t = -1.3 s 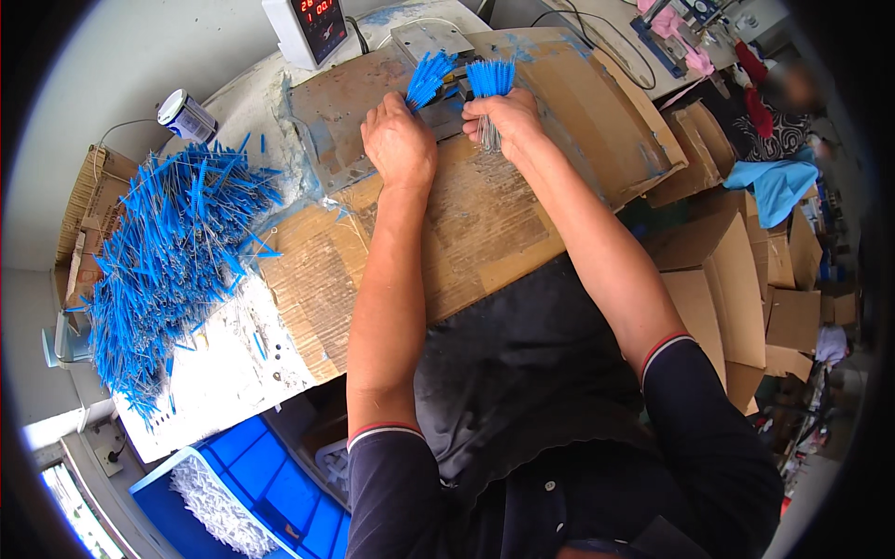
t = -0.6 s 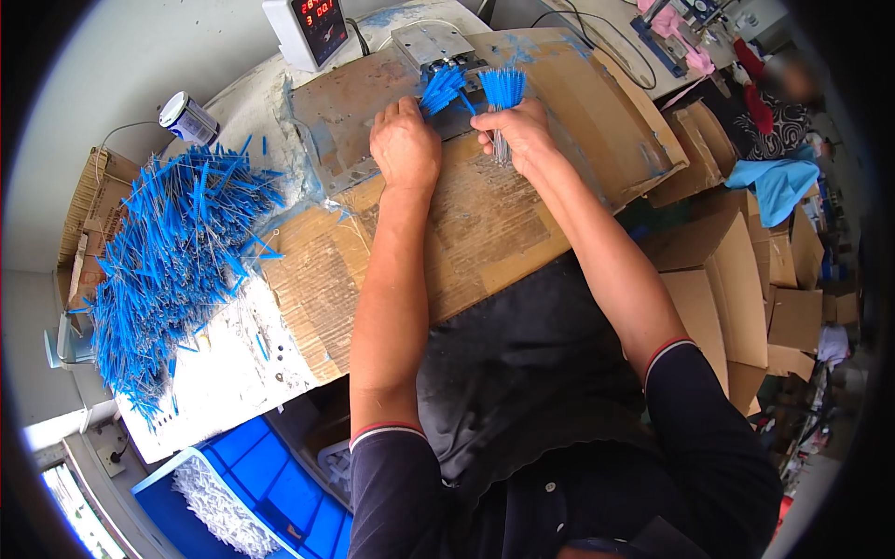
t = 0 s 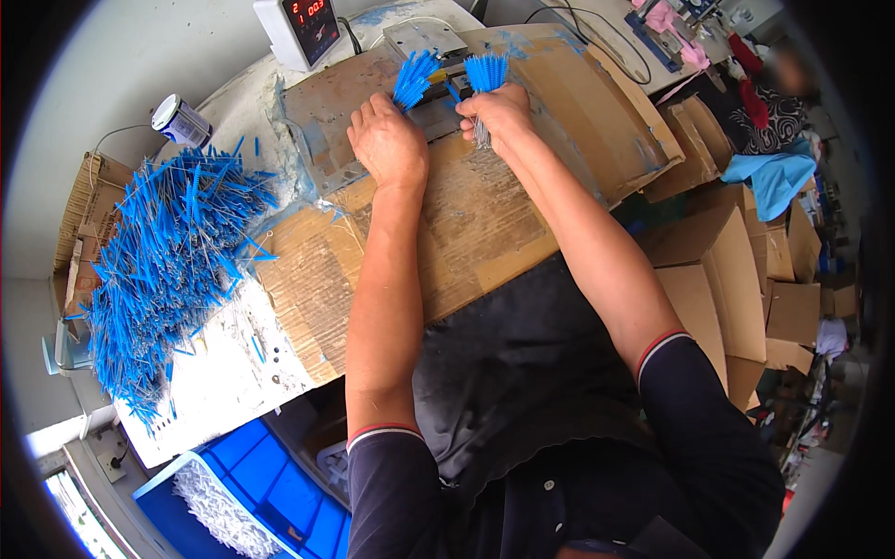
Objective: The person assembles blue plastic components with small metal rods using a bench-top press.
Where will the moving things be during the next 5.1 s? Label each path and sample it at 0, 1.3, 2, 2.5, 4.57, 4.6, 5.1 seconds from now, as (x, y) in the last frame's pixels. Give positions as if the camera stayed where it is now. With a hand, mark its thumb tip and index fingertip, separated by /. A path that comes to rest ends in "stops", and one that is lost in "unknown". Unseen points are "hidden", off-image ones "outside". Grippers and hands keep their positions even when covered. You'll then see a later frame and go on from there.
loose bunch of blue plastic components: (413, 80) (409, 80) (428, 85) (431, 86) (430, 89) (426, 89) (407, 84)
left hand: (392, 112)/(389, 108) (395, 116)/(390, 111) (410, 115)/(403, 104) (409, 118)/(405, 103) (402, 120)/(402, 107) (399, 120)/(399, 107) (388, 117)/(385, 110)

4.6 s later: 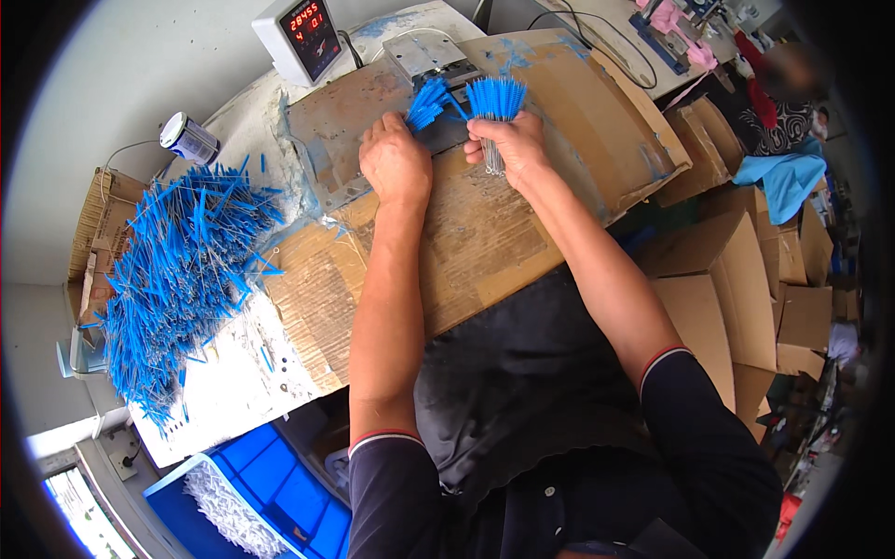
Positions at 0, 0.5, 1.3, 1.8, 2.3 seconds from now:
loose bunch of blue plastic components: (427, 103) (407, 99) (423, 100) stops
left hand: (401, 134)/(400, 122) (390, 133)/(387, 125) (402, 131)/(399, 121) (405, 135)/(397, 121) (420, 119)/(409, 123)

